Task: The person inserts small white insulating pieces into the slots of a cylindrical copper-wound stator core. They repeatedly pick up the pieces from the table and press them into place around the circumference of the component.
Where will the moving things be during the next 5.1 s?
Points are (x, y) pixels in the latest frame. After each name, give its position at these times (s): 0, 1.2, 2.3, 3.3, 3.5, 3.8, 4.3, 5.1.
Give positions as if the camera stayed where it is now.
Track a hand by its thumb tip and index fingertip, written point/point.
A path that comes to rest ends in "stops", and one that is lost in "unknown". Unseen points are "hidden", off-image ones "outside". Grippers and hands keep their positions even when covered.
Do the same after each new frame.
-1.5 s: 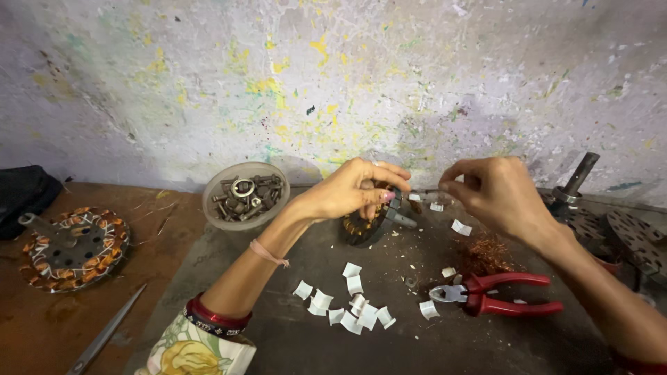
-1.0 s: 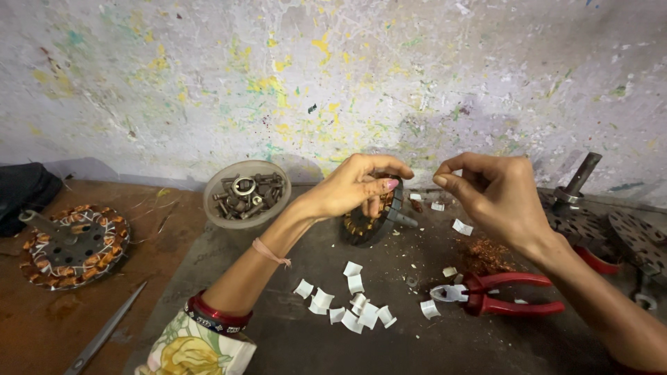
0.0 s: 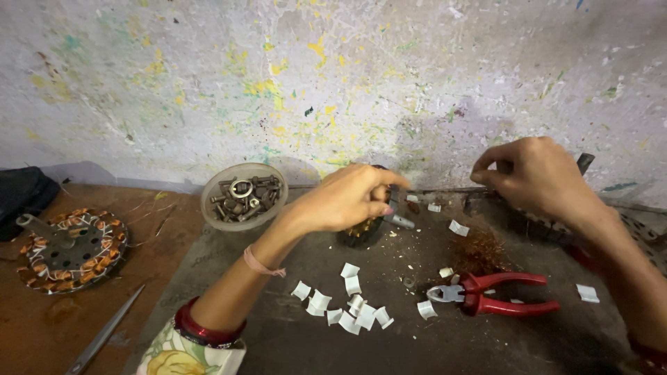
left hand: (385, 214)/(406, 188) (387, 223)/(409, 189) (388, 224)/(412, 191) (392, 203)/(399, 182) (395, 207)/(402, 185) (393, 215)/(405, 192) (395, 215)/(404, 205) (390, 212)/(382, 195)
right hand: (482, 177)/(480, 173) (410, 214)/(408, 190) (425, 204)/(417, 202) (456, 166)/(441, 177) (447, 162)/(439, 174) (449, 157)/(445, 176) (446, 168)/(448, 183) (427, 217)/(417, 209)

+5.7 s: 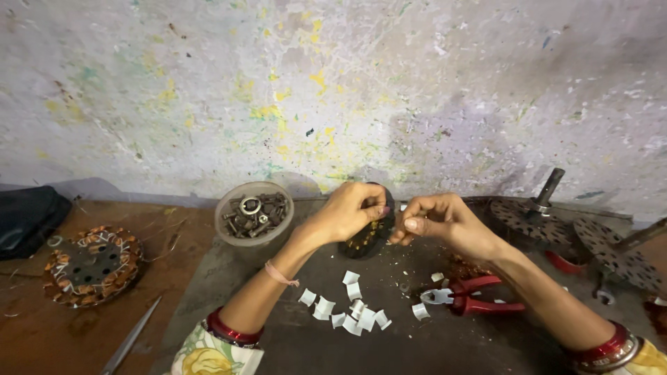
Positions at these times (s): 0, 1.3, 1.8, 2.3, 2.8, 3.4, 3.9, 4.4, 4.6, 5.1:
left hand: (386, 211)/(376, 211) (389, 206)/(375, 207) (395, 214)/(374, 210) (387, 241)/(378, 213) (388, 235)/(378, 208) (390, 228)/(380, 205) (391, 229)/(382, 207) (387, 238)/(380, 210) stops
right hand: (407, 224)/(402, 232) (397, 224)/(404, 218) (407, 218)/(400, 216) (406, 208)/(402, 204) (386, 216)/(383, 217) (421, 181)/(421, 186) (396, 205)/(399, 204) (407, 208)/(403, 204) (407, 209)/(403, 204) (392, 234)/(387, 234)

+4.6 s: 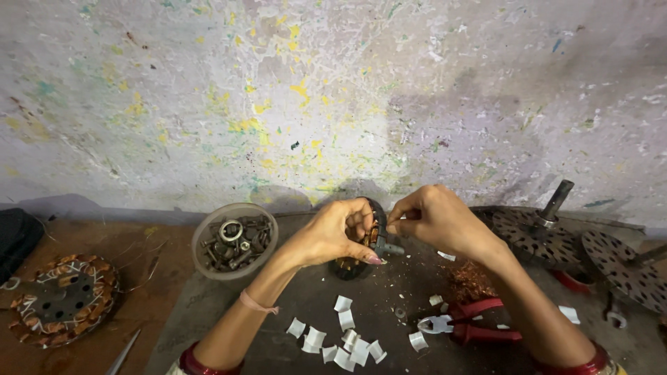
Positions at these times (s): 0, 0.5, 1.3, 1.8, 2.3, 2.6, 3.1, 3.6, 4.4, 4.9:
left hand: (377, 264)/(366, 233) (373, 260)/(366, 232) (377, 256)/(365, 229) (377, 256)/(365, 229) (379, 257)/(367, 231) (377, 257)/(366, 230) (377, 259)/(366, 231) (396, 248)/(383, 188) (277, 133)/(292, 143) (379, 198)/(384, 195)
right hand: (396, 230)/(391, 225) (378, 262)/(373, 261) (485, 181)/(479, 178) (531, 153)/(529, 129) (389, 237)/(390, 220) (398, 233)/(394, 228) (399, 214)/(389, 220) (405, 209)/(397, 193) (553, 154)/(546, 154) (529, 246)/(479, 137)

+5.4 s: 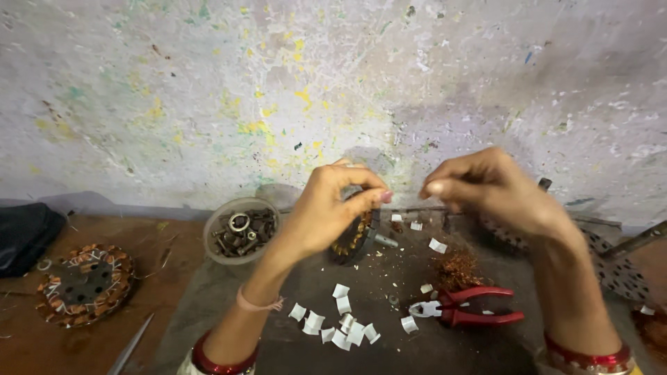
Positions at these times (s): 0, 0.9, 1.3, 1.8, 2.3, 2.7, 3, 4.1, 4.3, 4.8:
left hand: (387, 197)/(390, 195) (380, 209)/(376, 205) (371, 232)/(373, 222) (327, 285)/(326, 268) (331, 296)/(327, 274) (349, 333)/(356, 284) (352, 274)/(354, 177) (359, 271)/(368, 193) (359, 271)/(365, 192) (364, 269)/(362, 187)
right hand: (435, 188)/(426, 199) (381, 215)/(368, 184) (393, 227)/(385, 225) (403, 234)/(397, 233) (378, 239)/(387, 237) (384, 229)/(388, 231) (370, 226)/(375, 229) (388, 212)/(388, 212) (374, 217)/(374, 214) (366, 210)/(363, 210)

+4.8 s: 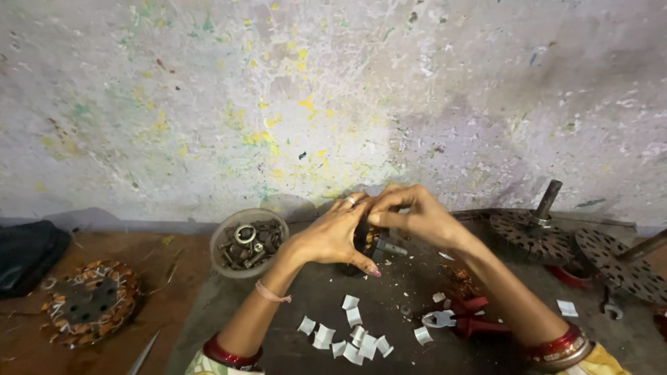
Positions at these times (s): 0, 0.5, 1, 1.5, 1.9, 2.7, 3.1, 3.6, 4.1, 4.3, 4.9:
left hand: (375, 278)/(371, 196) (370, 277)/(372, 196) (370, 278)/(378, 201) (371, 280)/(375, 198) (372, 286)/(374, 202) (370, 282)/(378, 204) (371, 282)/(381, 206) (371, 283)/(379, 205) (375, 281)/(373, 200) (373, 282)/(378, 202) (373, 281)/(370, 201)
right hand: (376, 218)/(373, 218) (371, 222)/(371, 229) (394, 228)/(398, 226) (389, 220)/(389, 215) (384, 221)/(385, 222) (423, 247)/(424, 254) (435, 197)/(438, 196) (578, 204)/(575, 160) (384, 235)/(372, 208) (400, 230)/(396, 210) (392, 220)/(384, 217)

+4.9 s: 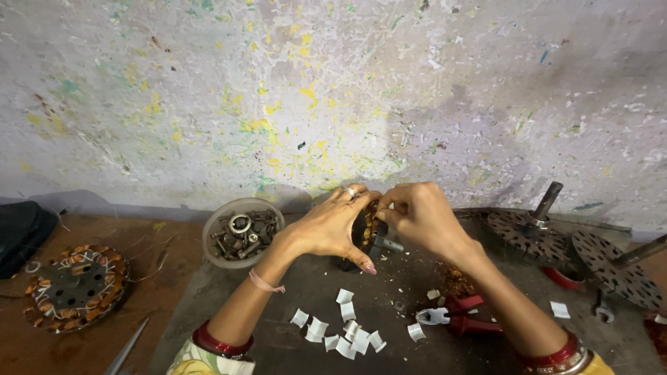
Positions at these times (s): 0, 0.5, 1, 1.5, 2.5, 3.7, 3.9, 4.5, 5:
left hand: (369, 275)/(369, 192) (369, 275)/(378, 193) (367, 274)/(377, 194) (369, 274)/(377, 194) (371, 272)/(377, 193) (375, 267)/(379, 191) (375, 267)/(378, 192) (374, 265)/(379, 192) (375, 248)/(387, 199)
right hand: (392, 212)/(384, 209) (400, 243)/(398, 246) (417, 235)/(416, 238) (416, 262)/(422, 266) (401, 241)/(392, 244) (394, 213)/(393, 214) (395, 214)/(394, 212) (413, 261)/(407, 262) (418, 241)/(406, 242)

